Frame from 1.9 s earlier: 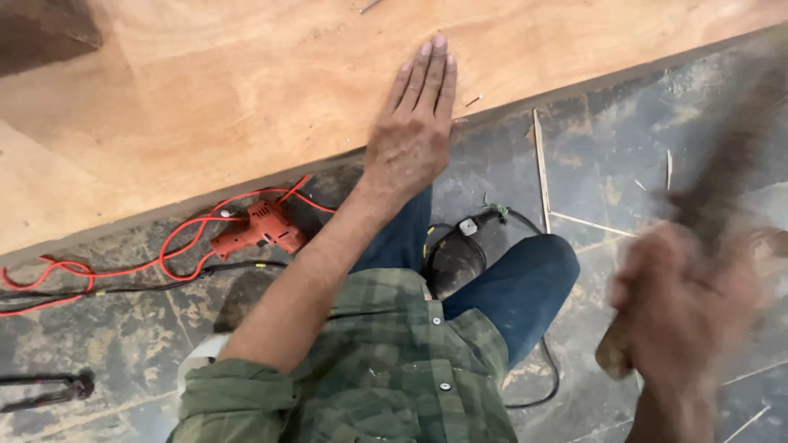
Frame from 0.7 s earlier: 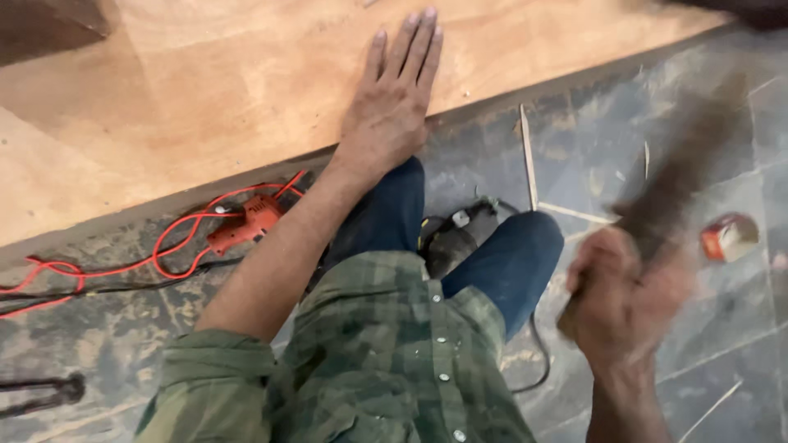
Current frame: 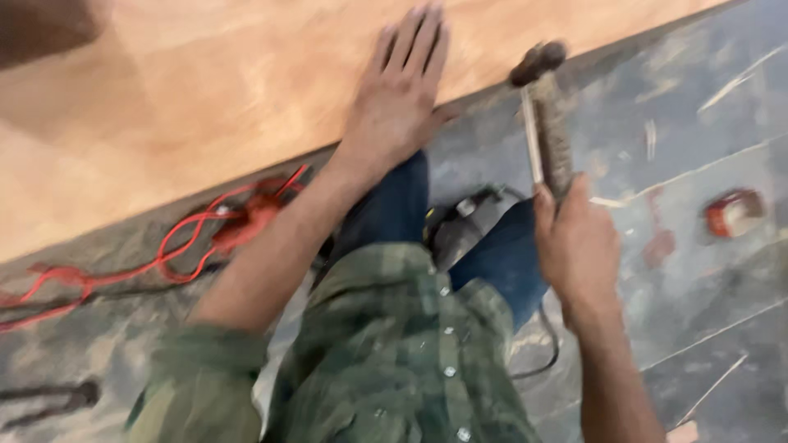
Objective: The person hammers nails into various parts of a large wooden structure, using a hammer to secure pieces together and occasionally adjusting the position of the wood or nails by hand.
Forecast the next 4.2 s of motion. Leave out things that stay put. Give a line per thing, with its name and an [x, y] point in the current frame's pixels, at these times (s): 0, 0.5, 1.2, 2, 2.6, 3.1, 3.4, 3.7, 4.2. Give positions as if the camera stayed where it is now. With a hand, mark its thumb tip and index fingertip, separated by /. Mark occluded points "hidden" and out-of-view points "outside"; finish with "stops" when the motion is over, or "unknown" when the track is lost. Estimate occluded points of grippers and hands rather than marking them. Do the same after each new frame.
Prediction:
ball-peen hammer with wooden handle: [554, 148] [530, 195] [610, 231] [606, 218] [620, 223] [622, 207] [745, 120] [711, 109] outside
steel nail: hidden hidden [612, 24] outside [601, 24] [601, 31] stops
left hand: [460, 107]/[443, 24] outside [613, 25]/[614, 17] outside [592, 30]/[596, 22] [594, 35]/[594, 29] [592, 35]/[596, 27] [590, 37]/[594, 29] [588, 35]/[591, 31]
right hand: [536, 201]/[565, 206] [517, 222]/[521, 224] [600, 250]/[594, 261] [600, 241]/[590, 251] [613, 242]/[604, 249] [618, 230]/[613, 244] [699, 166]/[700, 171] [682, 154]/[692, 163] [749, 123]/[742, 133]

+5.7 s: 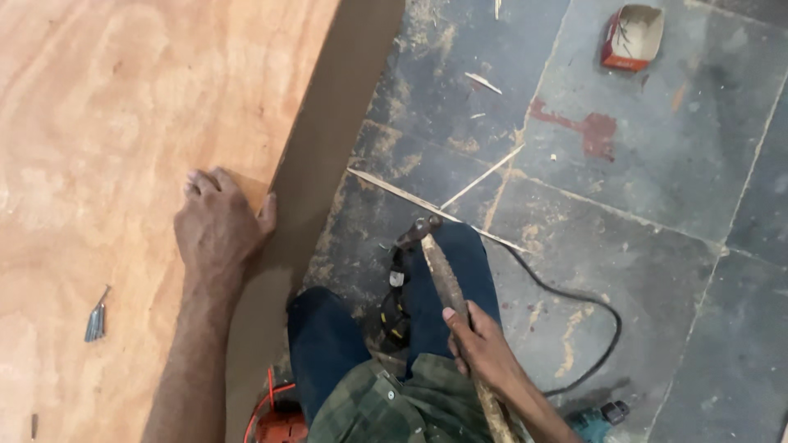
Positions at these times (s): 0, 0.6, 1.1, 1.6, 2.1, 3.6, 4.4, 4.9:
ball-peen hammer with wooden handle: [453, 302] [444, 311] [476, 282] [486, 272] [445, 267] outside outside [423, 78]
left hand: [270, 197]/[210, 164] [277, 169]/[212, 155] [258, 213]/[210, 188] [258, 214]/[205, 181] [343, 50]/outside outside outside outside
right hand: [445, 311]/[452, 328] [437, 319]/[442, 333] [466, 290]/[463, 294] [487, 274]/[475, 279] [437, 265]/[430, 264] outside outside [422, 56]/[413, 68]

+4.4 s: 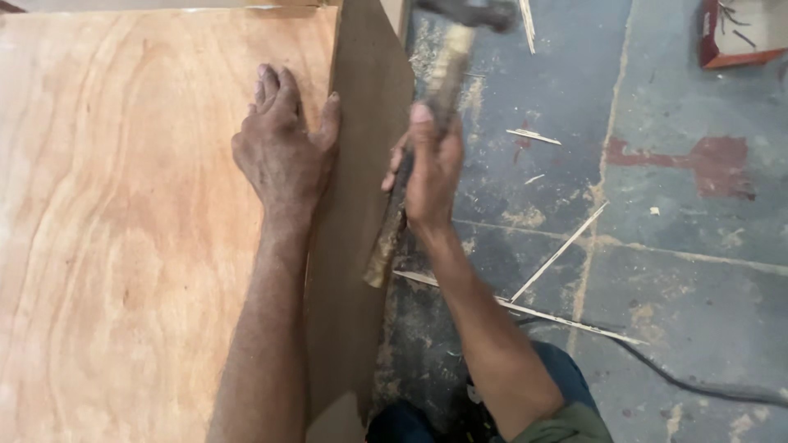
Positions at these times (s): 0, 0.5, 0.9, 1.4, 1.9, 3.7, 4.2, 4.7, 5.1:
ball-peen hammer with wooden handle: [428, 121] [454, 242] [463, 394] [486, 405] [485, 439] hidden hidden hidden outside
left hand: [335, 97]/[286, 64] [343, 62]/[265, 24] unknown
right hand: [416, 112]/[406, 113] [446, 221]/[438, 226] [448, 358]/[450, 363] [470, 370]/[469, 372] [468, 408]/[469, 410] unknown

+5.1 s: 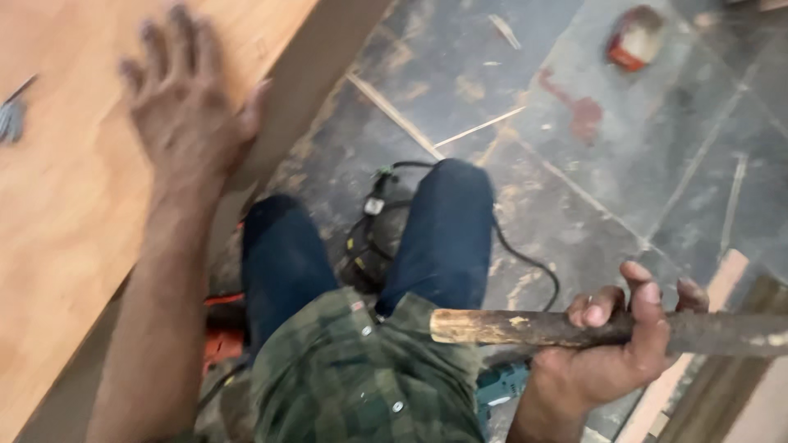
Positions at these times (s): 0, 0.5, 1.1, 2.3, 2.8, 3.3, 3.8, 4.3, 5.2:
ball-peen hammer with wooden handle: [665, 330] [546, 308] [445, 261] [301, 150] [330, 169] [373, 150] [431, 107] [460, 128] [414, 179]
left hand: [265, 89]/[193, 22] [194, 198]/[144, 155] [272, 86]/[221, 73] [262, 82]/[209, 31] [263, 80]/[213, 35] [279, 65]/[228, 42] [262, 89]/[202, 41] [272, 78]/[223, 65] [260, 92]/[192, 25]
right hand: [648, 302]/[676, 299] [513, 294]/[531, 279] [437, 241]/[431, 228] [288, 149]/[282, 147] [326, 162]/[319, 161] [363, 133]/[365, 142] [421, 61]/[424, 79] [426, 85]/[432, 104] [407, 160]/[399, 157]

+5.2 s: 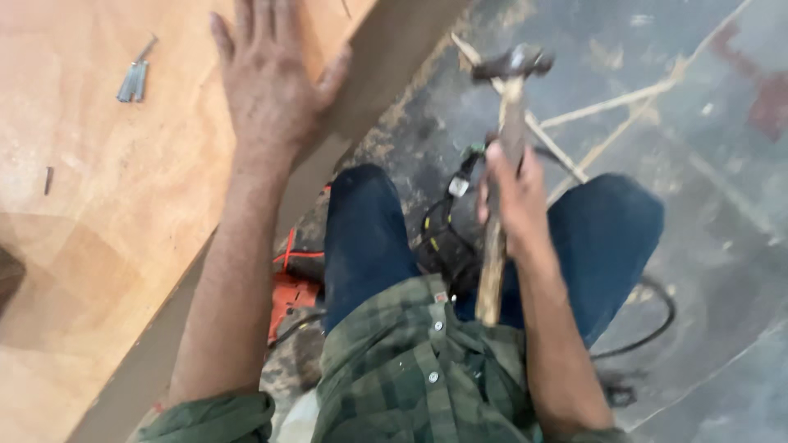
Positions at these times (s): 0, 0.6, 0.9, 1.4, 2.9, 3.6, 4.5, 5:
ball-peen hammer with wooden handle: [506, 166] [484, 11] [458, 30] [497, 0] [531, 8] [526, 162] [522, 60] [548, 276]
left hand: [346, 51]/outside [348, 49]/outside [351, 50]/outside [351, 51]/outside [351, 44]/outside [177, 51]/[99, 40] outside unknown
right hand: [501, 144]/[494, 137] [466, 62]/[494, 37] [440, 72]/[471, 55] [475, 52]/[503, 42] [474, 39]/[507, 11] [507, 164]/[521, 166] [491, 71]/[529, 70] [534, 253]/[531, 264]

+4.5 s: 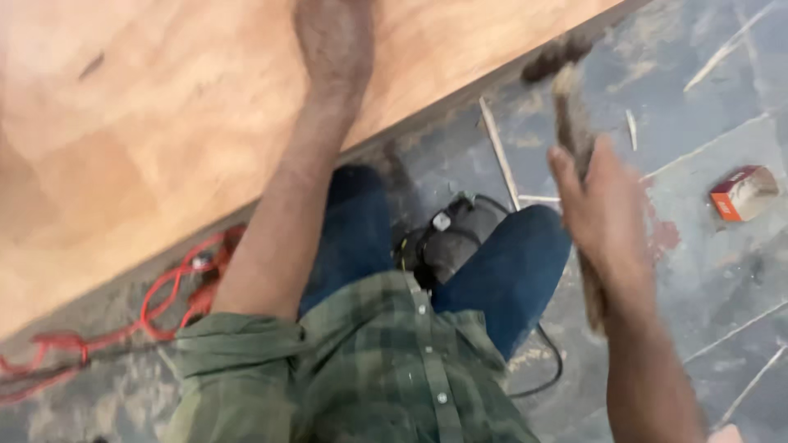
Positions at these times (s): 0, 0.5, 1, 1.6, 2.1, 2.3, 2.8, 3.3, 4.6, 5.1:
ball-peen hammer with wooden handle: [579, 166] [522, 326] [475, 250] [675, 132] [649, 214] [682, 183] [759, 138] outside [697, 100] [700, 94]
right hand: [557, 164]/[578, 174] [518, 305]/[508, 313] [481, 247]/[468, 222] [647, 163]/[650, 116] [617, 229]/[636, 204] [648, 222]/[659, 198] [718, 186]/[728, 178] [738, 97]/[738, 102] [700, 118]/[715, 118] [678, 136]/[685, 151]

